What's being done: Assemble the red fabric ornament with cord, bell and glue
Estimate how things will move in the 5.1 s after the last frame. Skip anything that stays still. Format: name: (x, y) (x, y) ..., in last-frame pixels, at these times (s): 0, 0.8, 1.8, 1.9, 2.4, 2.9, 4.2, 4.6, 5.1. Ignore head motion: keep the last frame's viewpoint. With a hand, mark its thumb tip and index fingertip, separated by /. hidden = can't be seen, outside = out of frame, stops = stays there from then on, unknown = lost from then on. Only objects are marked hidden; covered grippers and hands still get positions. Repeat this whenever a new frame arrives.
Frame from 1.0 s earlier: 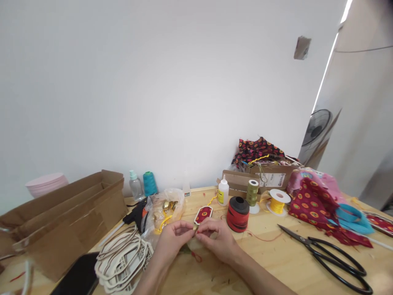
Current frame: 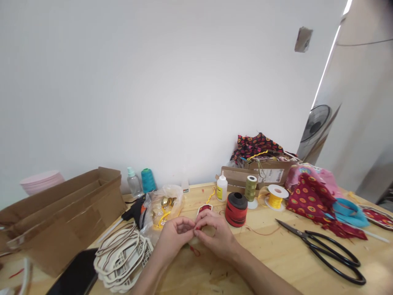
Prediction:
red fabric ornament with wooden frame and yellow cord: (204, 211) (201, 213) (202, 212) (203, 212) (202, 214) (203, 215) (198, 223) (197, 226) (195, 230)
small gold bell: (194, 223) (195, 224) hidden hidden (195, 230) (197, 233) (187, 255) (183, 268) (183, 259)
left hand: (197, 233)/(195, 227) (195, 227)/(193, 224) (193, 229)/(197, 228) (192, 230)/(198, 229) (191, 228)/(198, 228) (196, 227)/(199, 225) (188, 256)/(190, 248) (181, 275)/(186, 268) (178, 289)/(184, 274)
right hand: (197, 230)/(193, 232) (198, 227)/(197, 230) (198, 228)/(195, 230) (198, 229)/(195, 230) (197, 224)/(197, 228) (201, 222)/(201, 229) (190, 248)/(188, 250) (189, 267)/(186, 272) (186, 283)/(185, 291)

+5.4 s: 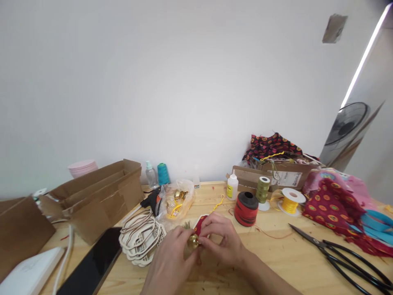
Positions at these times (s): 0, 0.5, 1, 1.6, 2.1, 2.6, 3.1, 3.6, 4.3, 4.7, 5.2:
red fabric ornament with wooden frame and yellow cord: (203, 223) (209, 216) (210, 218) (209, 224) (207, 224) (206, 223) (205, 223) (203, 221) (201, 218) stops
small gold bell: (193, 241) (201, 232) (205, 235) (209, 237) (205, 239) (209, 238) (207, 234) (207, 234) (208, 232) (207, 232) (204, 238)
left hand: (194, 246)/(198, 237) (208, 232)/(215, 228) (210, 234)/(213, 227) (210, 235)/(209, 235) (208, 233)/(209, 236) (209, 234)/(211, 242) (208, 232)/(211, 236) (207, 233)/(210, 239) (208, 233)/(210, 235) (205, 231)/(208, 237) (200, 233)/(203, 227)
right hand: (200, 238)/(198, 242) (206, 220)/(205, 225) (210, 214)/(209, 219) (208, 214)/(209, 219) (207, 217)/(207, 221) (208, 216)/(209, 223) (211, 214)/(211, 222) (209, 216)/(209, 221) (211, 214)/(211, 221) (209, 216)/(210, 222) (206, 219)/(205, 223)

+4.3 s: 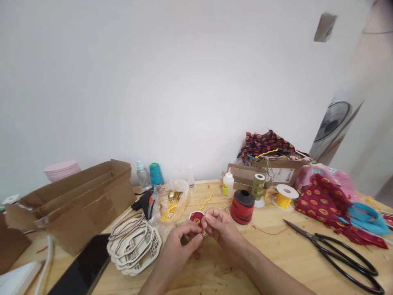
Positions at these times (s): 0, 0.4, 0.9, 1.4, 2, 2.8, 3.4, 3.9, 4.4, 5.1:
red fabric ornament with wooden frame and yellow cord: (196, 220) (193, 218) (193, 220) (193, 222) (188, 225) (188, 226) (183, 218) (188, 224) (188, 230) (192, 211)
small gold bell: (204, 234) (203, 234) (200, 240) (192, 240) (182, 239) (184, 245) (187, 234) (190, 225) (191, 232) (193, 216)
left hand: (204, 235)/(207, 236) (201, 233)/(204, 238) (195, 236)/(199, 228) (196, 238)/(201, 258) (189, 242)/(190, 248) (185, 253)/(178, 264) (171, 235)/(177, 238) (178, 225)/(186, 219) (180, 227)/(188, 223) (192, 222)/(193, 223)
right hand: (207, 215)/(207, 222) (205, 218)/(206, 223) (202, 220)/(201, 225) (189, 248)/(190, 242) (186, 258)/(186, 252) (186, 254)/(177, 259) (176, 237)/(173, 234) (184, 216)/(184, 213) (185, 222)/(186, 215) (194, 217)/(192, 217)

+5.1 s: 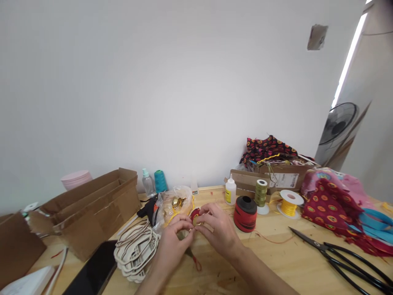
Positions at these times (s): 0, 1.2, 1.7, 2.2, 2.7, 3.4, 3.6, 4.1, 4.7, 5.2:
red fabric ornament with wooden frame and yellow cord: (195, 217) (191, 213) (191, 213) (194, 215) (194, 216) (193, 219) (191, 216) (193, 216) (198, 228) (201, 232)
small gold bell: (196, 222) (194, 218) (196, 221) (199, 224) (198, 230) (199, 234) (199, 228) (199, 228) (198, 241) (202, 245)
left hand: (194, 228)/(196, 230) (192, 225)/(194, 227) (196, 230)/(196, 227) (199, 232)/(201, 232) (200, 233)/(199, 235) (204, 237)/(204, 232) (200, 233)/(202, 232) (196, 233)/(200, 233) (197, 233)/(199, 233) (206, 239)/(203, 231)
right hand: (197, 224)/(195, 223) (197, 227)/(189, 226) (199, 228)/(195, 231) (203, 231)/(200, 233) (203, 230)/(200, 234) (205, 232)/(204, 234) (206, 230)/(205, 233) (207, 229)/(207, 232) (204, 233)/(208, 236) (207, 230)/(209, 232)

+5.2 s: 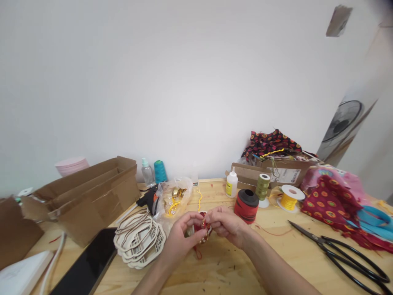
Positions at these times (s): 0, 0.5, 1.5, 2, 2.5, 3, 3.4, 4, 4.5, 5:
small gold bell: (203, 235) (200, 238) (198, 238) (198, 234) (197, 234) (195, 234) (193, 237) (196, 227) (197, 234) (197, 241)
left hand: (207, 229)/(204, 222) (204, 230)/(206, 230) (202, 228)/(203, 232) (201, 223)/(202, 230) (200, 225)/(203, 227) (199, 223)/(201, 231) (200, 226)/(201, 236) (203, 231)/(209, 227) (201, 224)/(205, 236) (203, 231)/(202, 249)
right hand: (208, 221)/(210, 223) (206, 221)/(210, 223) (198, 216)/(201, 225) (195, 216)/(200, 226) (198, 210)/(203, 221) (198, 209)/(203, 221) (196, 211)/(201, 223) (200, 207)/(204, 219) (199, 207)/(203, 221) (199, 210)/(202, 223)

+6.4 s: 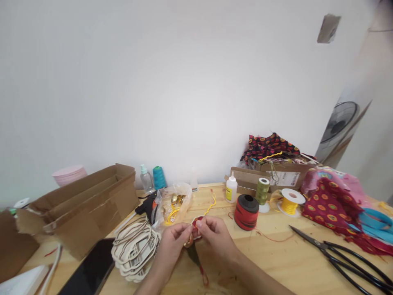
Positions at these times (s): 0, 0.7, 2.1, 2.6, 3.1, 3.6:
small gold bell: (189, 240) (188, 237) (202, 236) (198, 231) (200, 234) (201, 235)
large black scissors: (330, 252) (330, 252) hidden (224, 257) (216, 254) (216, 259)
left hand: (194, 226)/(197, 236) (194, 224)/(198, 228) (197, 234)/(197, 229) (194, 229)/(193, 224) (196, 233)/(195, 227) (197, 233)/(195, 227)
right hand: (196, 220)/(198, 234) (208, 212)/(206, 235) unknown

